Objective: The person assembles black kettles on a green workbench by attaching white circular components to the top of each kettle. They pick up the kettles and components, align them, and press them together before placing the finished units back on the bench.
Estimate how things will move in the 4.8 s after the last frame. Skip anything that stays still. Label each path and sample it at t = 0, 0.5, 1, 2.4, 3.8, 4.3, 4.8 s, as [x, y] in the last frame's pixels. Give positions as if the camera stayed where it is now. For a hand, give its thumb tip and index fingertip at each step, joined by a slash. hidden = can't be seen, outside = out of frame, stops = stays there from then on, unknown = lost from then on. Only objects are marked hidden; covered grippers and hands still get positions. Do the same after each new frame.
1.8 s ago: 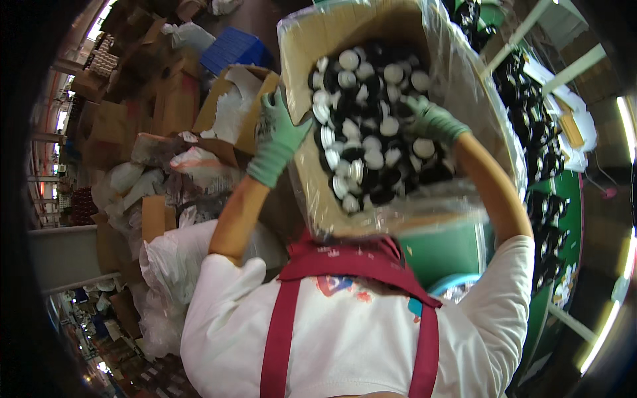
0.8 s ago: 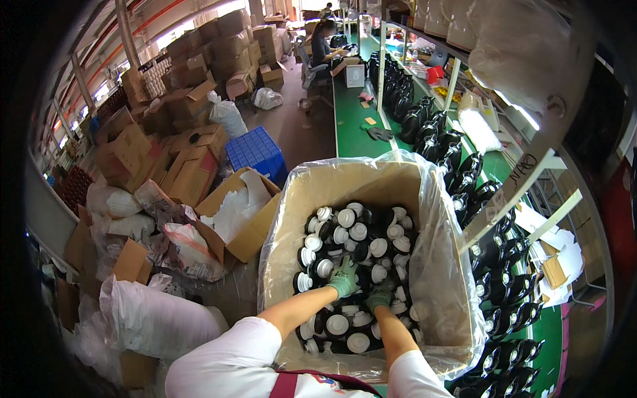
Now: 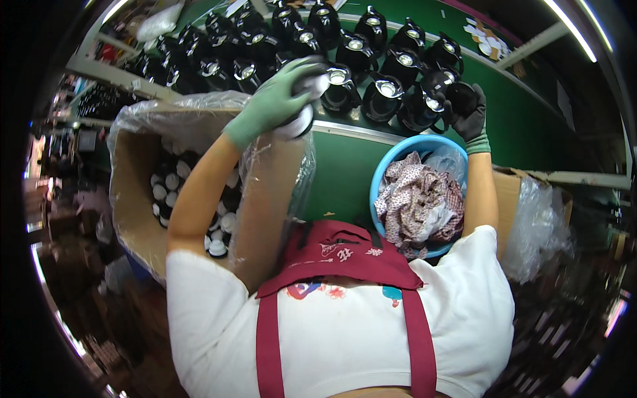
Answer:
handful of black and white lids: [304, 98] [339, 79] [376, 64] hidden hidden hidden hidden
handful of black and white lids: [458, 99] [468, 94] [436, 62] hidden hidden hidden hidden
handful of black and white lids: hidden hidden hidden [214, 182] [253, 62] hidden hidden
handful of black and white lids: hidden hidden hidden [250, 194] [421, 59] [445, 49] hidden
left hand: [308, 93]/[317, 68] [332, 89]/[353, 73] [402, 74]/[394, 62] [229, 166]/[212, 167] [256, 72]/[248, 58] [353, 54]/[360, 26] [315, 19]/[309, 4]
right hand: [472, 86]/[450, 80] [473, 80]/[470, 81] [446, 78]/[433, 60] [256, 207]/[240, 195] [415, 61]/[411, 56] [438, 43]/[442, 43] [457, 85]/[462, 83]

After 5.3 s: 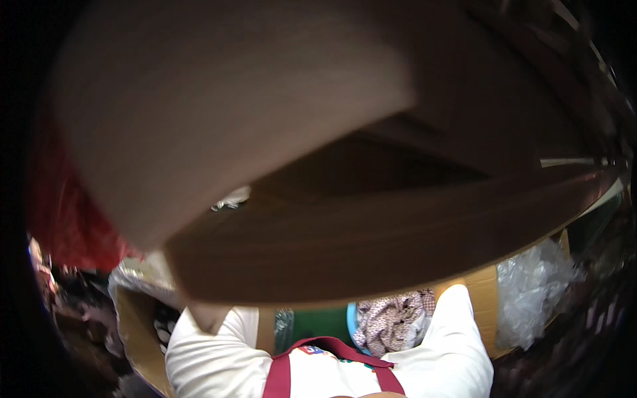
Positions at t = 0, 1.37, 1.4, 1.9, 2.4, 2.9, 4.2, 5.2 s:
handful of black and white lids: hidden [222, 323] [222, 322] [211, 327] [167, 276] [279, 186] hidden hidden
handful of black and white lids: hidden [247, 308] [247, 308] [243, 304] [211, 326] [381, 301] [391, 254] [425, 144]
left hand: [325, 171]/[325, 158] [231, 319]/[216, 313] [231, 319]/[216, 313] [218, 329]/[203, 318] [172, 280]/[158, 259] [268, 190]/[276, 181] [294, 164]/[292, 142] [227, 224]/[217, 204]
right hand: [411, 186]/[416, 173] [254, 320]/[241, 308] [254, 320]/[241, 308] [245, 316]/[230, 307] [215, 339]/[198, 302] [385, 306]/[379, 274] [392, 262]/[402, 235] [420, 130]/[424, 127]

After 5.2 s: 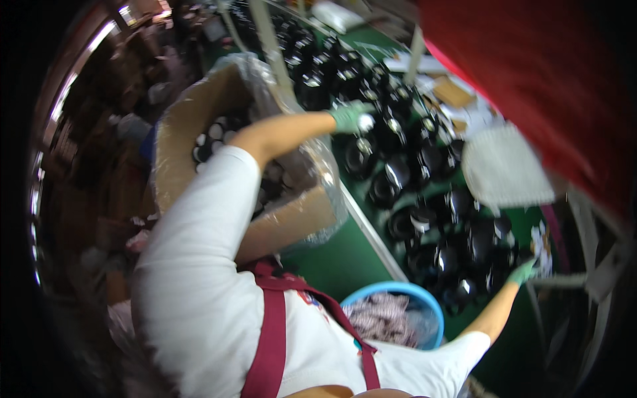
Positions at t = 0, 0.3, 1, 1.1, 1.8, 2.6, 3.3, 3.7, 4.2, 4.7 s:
handful of black and white lids: hidden hidden hidden [223, 142] [240, 147] [227, 135] [348, 89] [352, 114] [360, 95] hidden
handful of black and white lids: hidden hidden hidden [282, 181] [300, 198] [252, 151] [402, 145] [448, 141] [401, 98] hidden
black kettle with lid: hidden hidden hidden hidden hidden hidden [364, 148] [364, 148] [364, 148] [382, 168]
left hand: [371, 134]/[380, 112] [360, 158]/[385, 140] [228, 158]/[221, 139] [237, 155]/[228, 134] [254, 151]/[244, 136] [230, 130]/[241, 120] [351, 79]/[362, 89] [361, 110]/[361, 114] [361, 103]/[364, 91] [361, 128]/[368, 115]
right hand: [533, 247]/[536, 248] [523, 256]/[530, 260] [246, 198]/[240, 172] [268, 203]/[265, 180] [287, 220]/[286, 201] [260, 166]/[262, 129] [405, 141]/[417, 142] [451, 133]/[465, 133] [380, 95]/[400, 86] [383, 121]/[399, 100]

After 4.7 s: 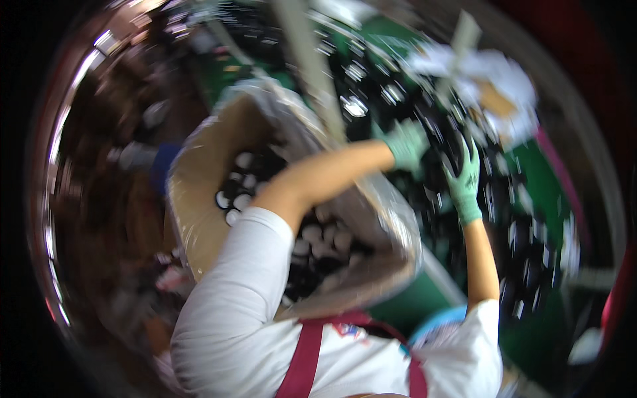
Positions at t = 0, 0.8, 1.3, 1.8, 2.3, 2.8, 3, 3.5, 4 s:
blue plastic basin with cloths: [438, 328] [438, 328] [438, 328] [438, 328] [438, 328] [438, 328] [438, 328] [442, 342] [415, 305]
black kettle with lid: [445, 212] [461, 230] [457, 221] [458, 224] [453, 217] [449, 209] [457, 207] [435, 194] hidden
left hand: [418, 165]/[422, 145] [455, 232]/[481, 218] [458, 233]/[476, 207] [478, 238]/[489, 227] [453, 227]/[474, 207] [444, 220]/[476, 213] [449, 219]/[482, 219] [426, 322]/[432, 296] [426, 257]/[443, 242]
right hand: [447, 162]/[465, 138] [448, 237]/[462, 237] [445, 237]/[454, 237] [442, 235]/[455, 233] [443, 237]/[457, 235] [444, 237]/[456, 232] [446, 243]/[459, 235] [415, 351]/[425, 347] [433, 331]/[428, 323]

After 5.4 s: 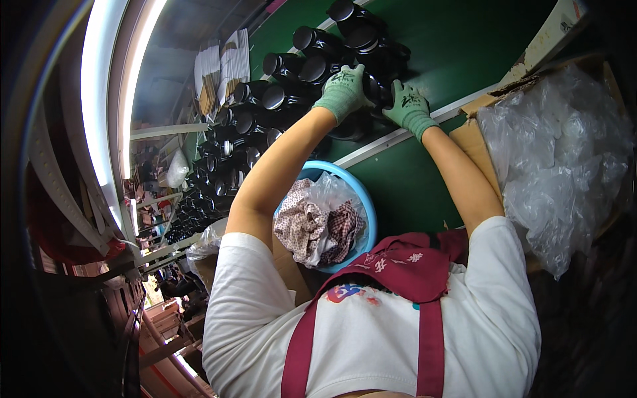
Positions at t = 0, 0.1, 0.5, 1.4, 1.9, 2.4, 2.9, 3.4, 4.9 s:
black kettle with lid: [376, 90] [377, 87] [373, 92] [382, 90] [379, 89] [383, 93] [384, 100] [390, 91] [390, 91]
black kettle with lid: [348, 125] [348, 125] [348, 125] [348, 125] [348, 125] [348, 125] [348, 125] [342, 112] [359, 114]
left hand: [373, 104]/[361, 70] [378, 101]/[361, 69] [377, 99]/[352, 75] [376, 102]/[366, 74] [369, 94]/[379, 62] [360, 103]/[382, 74] [364, 109]/[390, 77] [338, 127]/[326, 89] [363, 110]/[354, 88]
right hand: [385, 111]/[397, 84] [387, 111]/[399, 81] [380, 114]/[393, 84] [388, 112]/[401, 85] [388, 110]/[401, 83] [389, 111]/[402, 83] [403, 108]/[404, 84] [357, 126]/[358, 102] [380, 114]/[375, 92]

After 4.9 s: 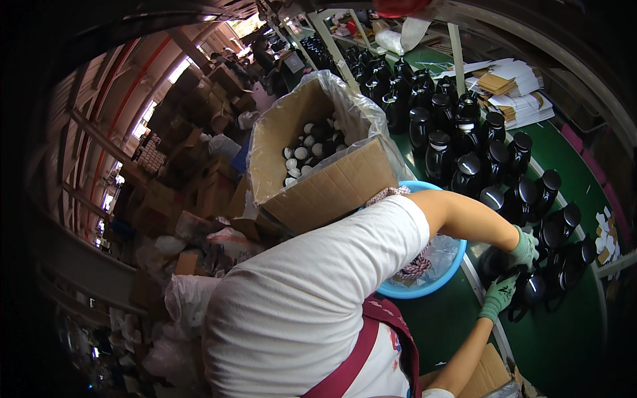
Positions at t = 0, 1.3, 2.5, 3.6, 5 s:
left hand: [511, 272]/[526, 259] [555, 280]/[576, 267] [553, 286]/[573, 279] [547, 288]/[571, 289] [545, 249]/[570, 237]
right hand: [500, 277]/[518, 271] [552, 297]/[564, 306] [537, 295]/[544, 300] [538, 295]/[545, 301] [547, 288]/[563, 299]

